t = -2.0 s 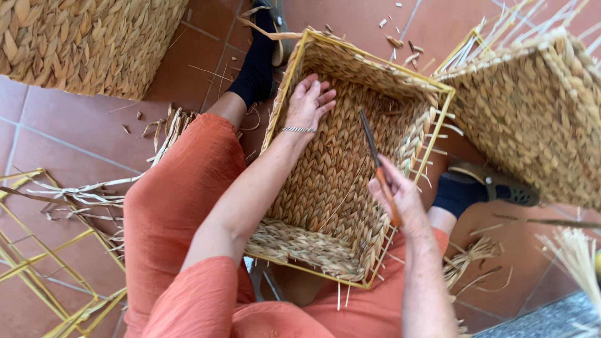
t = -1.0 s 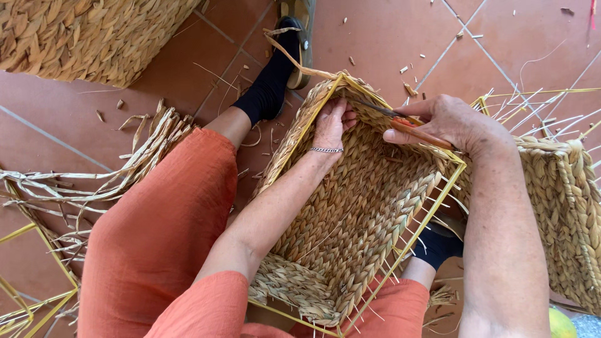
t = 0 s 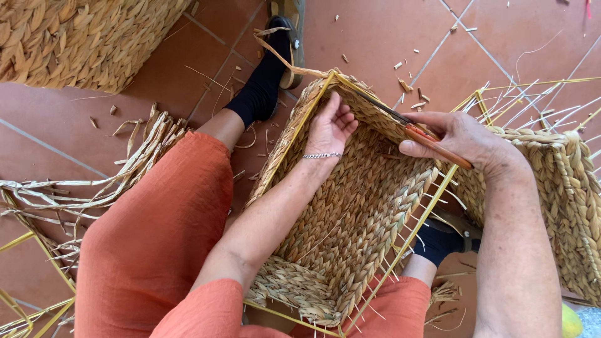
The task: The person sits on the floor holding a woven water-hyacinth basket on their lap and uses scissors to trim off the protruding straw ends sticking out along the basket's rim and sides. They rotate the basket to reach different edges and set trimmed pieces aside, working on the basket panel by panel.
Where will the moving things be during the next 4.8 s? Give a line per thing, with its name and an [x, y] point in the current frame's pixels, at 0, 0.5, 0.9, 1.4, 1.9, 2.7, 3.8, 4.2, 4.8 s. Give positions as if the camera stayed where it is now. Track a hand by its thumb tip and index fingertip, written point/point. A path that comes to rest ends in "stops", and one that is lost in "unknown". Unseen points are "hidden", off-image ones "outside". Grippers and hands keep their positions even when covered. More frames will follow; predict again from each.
woven basket with yellow wire rim: [347, 202] [345, 201] [344, 200] [342, 201] [345, 199] [345, 198] [335, 224] [302, 273] [300, 287]
orange-handled scissors: [411, 128] [398, 129] [387, 116] [381, 116] [410, 130] [392, 126] [455, 317] outside outside
left hand: [335, 90]/[340, 96] [335, 88]/[338, 91] [336, 90]/[342, 87] [336, 90]/[341, 91] [345, 112]/[347, 109] [349, 97]/[351, 99] [308, 196]/[313, 192] outside outside
right hand: [402, 153]/[405, 119] [393, 152]/[396, 122] [379, 135]/[382, 116] [372, 133]/[376, 113] [402, 155]/[404, 119] [389, 147]/[392, 126] [442, 335]/[457, 299] outside outside

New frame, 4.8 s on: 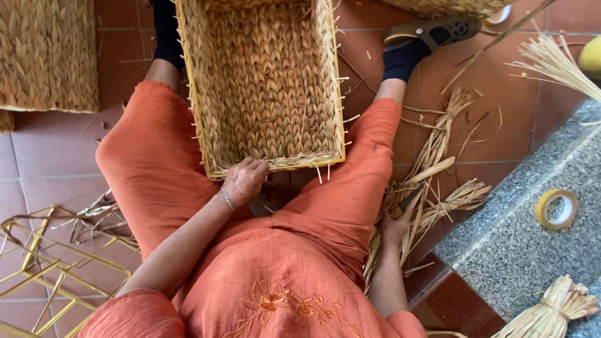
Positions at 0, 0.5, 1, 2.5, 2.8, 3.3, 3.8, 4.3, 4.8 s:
woven basket with yellow wire rim: [265, 83] [264, 72] [261, 80] [268, 77] [271, 87] [270, 88] [272, 92] [260, 33] outside
orange-handled scissors: [398, 207] [410, 203] [370, 180] [352, 155] [376, 154] [437, 157] [438, 176] [402, 202] [390, 193]
left hand: [267, 171]/[265, 167] [268, 167]/[264, 166] [321, 128]/[321, 127] [326, 115]/[326, 119] [284, 109]/[288, 97] [253, 169]/[247, 155] [244, 166]/[247, 160] [217, 80]/[214, 73] outside
right hand: [383, 204]/[411, 198] [402, 199]/[410, 199] [368, 169]/[356, 170] [336, 137]/[342, 151] [363, 139]/[359, 136] [433, 142]/[425, 142] [434, 159]/[430, 163] [383, 191]/[398, 184] [415, 163]/[421, 161]

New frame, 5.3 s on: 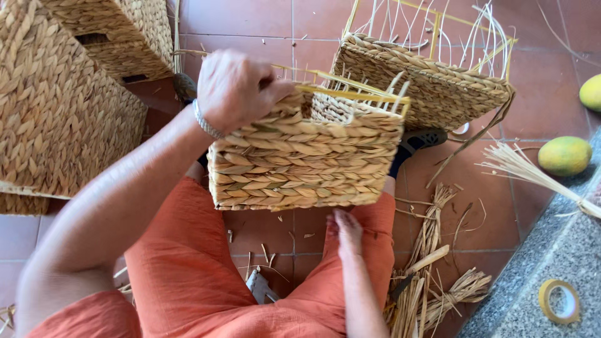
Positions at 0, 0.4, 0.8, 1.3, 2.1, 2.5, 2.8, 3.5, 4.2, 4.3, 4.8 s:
woven basket with yellow wire rim: [305, 141] [314, 101] [268, 113] [272, 110] [258, 100] [279, 149] [286, 184] [263, 199] [281, 144] [280, 145] [299, 186]
right hand: [338, 211]/[335, 208] [348, 182]/[324, 167] [442, 94]/[448, 82] [438, 61]/[439, 56] [387, 151]/[359, 144] [381, 182]/[347, 158] [386, 188]/[355, 163] [319, 250]/[300, 240] [394, 263]/[389, 260] [397, 278]/[395, 277] [390, 336]/[392, 337]

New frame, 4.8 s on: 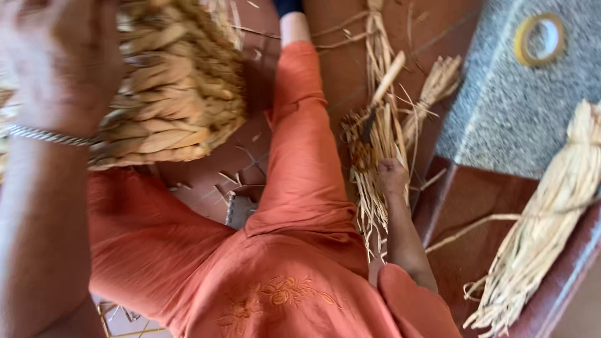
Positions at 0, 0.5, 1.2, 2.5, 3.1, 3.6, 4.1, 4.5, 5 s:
woven basket with yellow wire rim: [141, 80] [90, 64] [24, 29] outside [35, 25] [13, 27] [14, 19] outside outside
orange-handled scissors: [362, 143] [369, 133] [301, 34] [303, 36] [181, 92] [57, 100] [41, 116] [18, 118] [121, 50]
left hand: [97, 17]/[104, 17] outside outside [201, 151]/[193, 146] [136, 65]/[132, 59] [110, 56]/[100, 57] [111, 50]/[109, 53] [121, 50]/[106, 48] [65, 111]/[64, 97]
right hand: [380, 157]/[382, 156] [354, 150]/[366, 140] [313, 81]/[331, 27] [331, 47]/[335, 25] [290, 98]/[282, 34] [237, 94]/[176, 27] [213, 98]/[153, 35] [202, 103]/[140, 38] [234, 69]/outside

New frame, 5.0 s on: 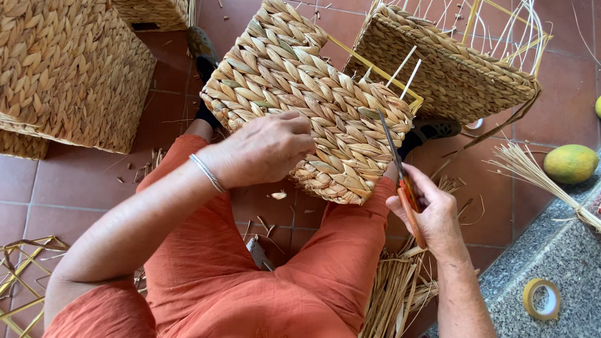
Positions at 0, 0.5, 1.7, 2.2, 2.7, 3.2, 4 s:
woven basket with yellow wire rim: [308, 105] [310, 103] [319, 103] [346, 64] [373, 25] [373, 25] outside
orange-handled scissors: [402, 182] [389, 187] [408, 169] [428, 135] [466, 120] [541, 80] [586, 89]
left hand: [301, 156]/[310, 152] [315, 167]/[320, 146] [242, 77]/[236, 57] [283, 89]/[280, 62] [301, 71]/[299, 70] [315, 39]/[312, 38] outside
right hand: [384, 200]/[405, 163] [372, 207]/[394, 174] [396, 186]/[403, 162] [411, 145]/[429, 128] [462, 143]/[460, 110] [534, 95]/[528, 70] [590, 96]/[563, 88]

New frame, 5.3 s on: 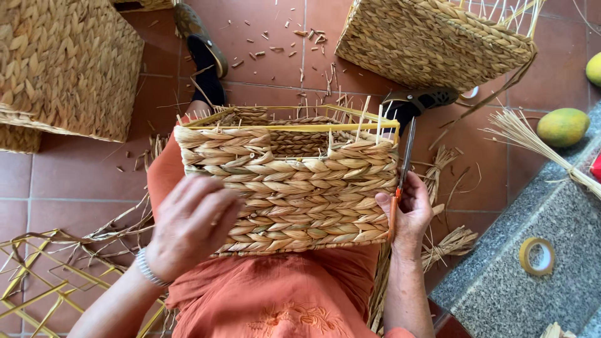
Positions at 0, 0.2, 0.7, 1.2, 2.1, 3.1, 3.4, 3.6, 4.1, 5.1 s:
woven basket with yellow wire rim: [289, 180] [291, 180] [291, 179] [291, 177] [290, 179] [301, 171] [300, 171] [302, 172] [311, 172] [309, 166]
orange-handled scissors: [398, 191] [397, 191] [395, 193] [395, 193] [392, 196] [401, 187] [402, 187] [402, 190] [403, 184] [407, 178]
left hand: [237, 205]/[235, 194] [280, 195]/[305, 165] [292, 186]/[309, 157] [292, 191]/[310, 157] [303, 198]/[315, 162] [273, 174]/[285, 150] [275, 186]/[292, 154] [274, 202]/[290, 170] [269, 176]/[284, 144] [231, 157]/[235, 123]
right hand: [379, 194]/[402, 173] [378, 194]/[401, 172] [377, 194]/[400, 173] [377, 195]/[399, 174] [373, 199]/[395, 177] [383, 192]/[403, 171] [384, 192]/[405, 171] [384, 193]/[405, 172] [387, 186]/[406, 167] [388, 182]/[408, 163]

